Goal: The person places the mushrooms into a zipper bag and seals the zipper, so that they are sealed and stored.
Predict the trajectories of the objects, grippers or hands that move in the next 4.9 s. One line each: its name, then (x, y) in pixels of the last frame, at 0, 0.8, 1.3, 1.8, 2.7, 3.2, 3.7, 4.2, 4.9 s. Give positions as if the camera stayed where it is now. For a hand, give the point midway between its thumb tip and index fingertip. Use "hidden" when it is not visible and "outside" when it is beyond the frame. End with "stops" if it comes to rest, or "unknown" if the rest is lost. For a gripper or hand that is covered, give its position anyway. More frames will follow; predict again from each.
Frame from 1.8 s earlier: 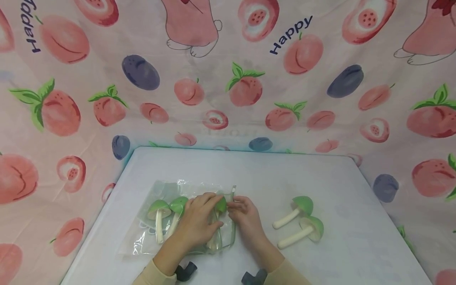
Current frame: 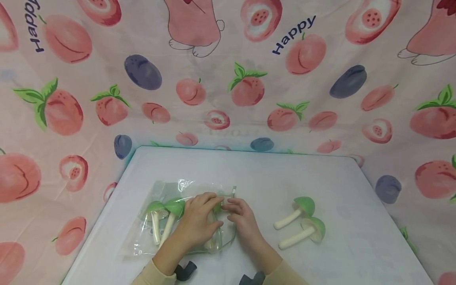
right hand: (229, 208) (225, 212) (226, 212) (227, 211) (237, 208) (245, 207) (256, 203) (270, 197) (289, 193)

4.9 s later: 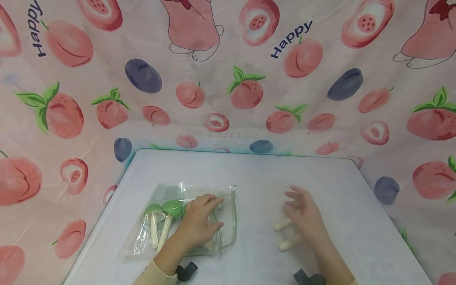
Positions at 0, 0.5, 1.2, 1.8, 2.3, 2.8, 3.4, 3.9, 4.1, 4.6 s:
green-capped toy mushroom: (284, 224) (284, 224) (284, 224) (284, 224) (297, 210) (296, 209) (295, 206) (293, 205) (292, 205) (287, 204)
right hand: (288, 194) (300, 192) (312, 194) (313, 198) (310, 199) (308, 199) (306, 196) (303, 195) (302, 195) (298, 194)

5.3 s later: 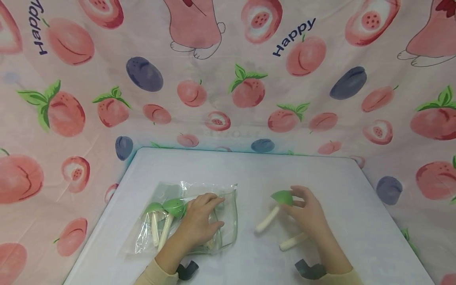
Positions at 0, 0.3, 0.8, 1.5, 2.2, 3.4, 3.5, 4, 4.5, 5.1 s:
green-capped toy mushroom: (278, 207) (273, 208) (265, 207) (256, 208) (248, 209) (239, 210) (239, 210) (237, 211) (233, 211) (230, 212)
right hand: (287, 195) (282, 195) (274, 194) (265, 195) (257, 196) (246, 199) (246, 200) (244, 201) (240, 202) (237, 200)

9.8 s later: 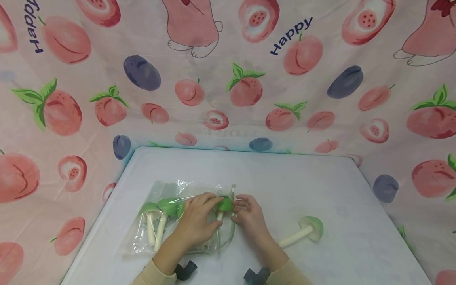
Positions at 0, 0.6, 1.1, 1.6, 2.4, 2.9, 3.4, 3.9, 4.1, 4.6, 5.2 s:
green-capped toy mushroom: (223, 210) (223, 210) (222, 209) (221, 209) (221, 209) (220, 208) (220, 208) (218, 207) (218, 206) (217, 204) (212, 194)

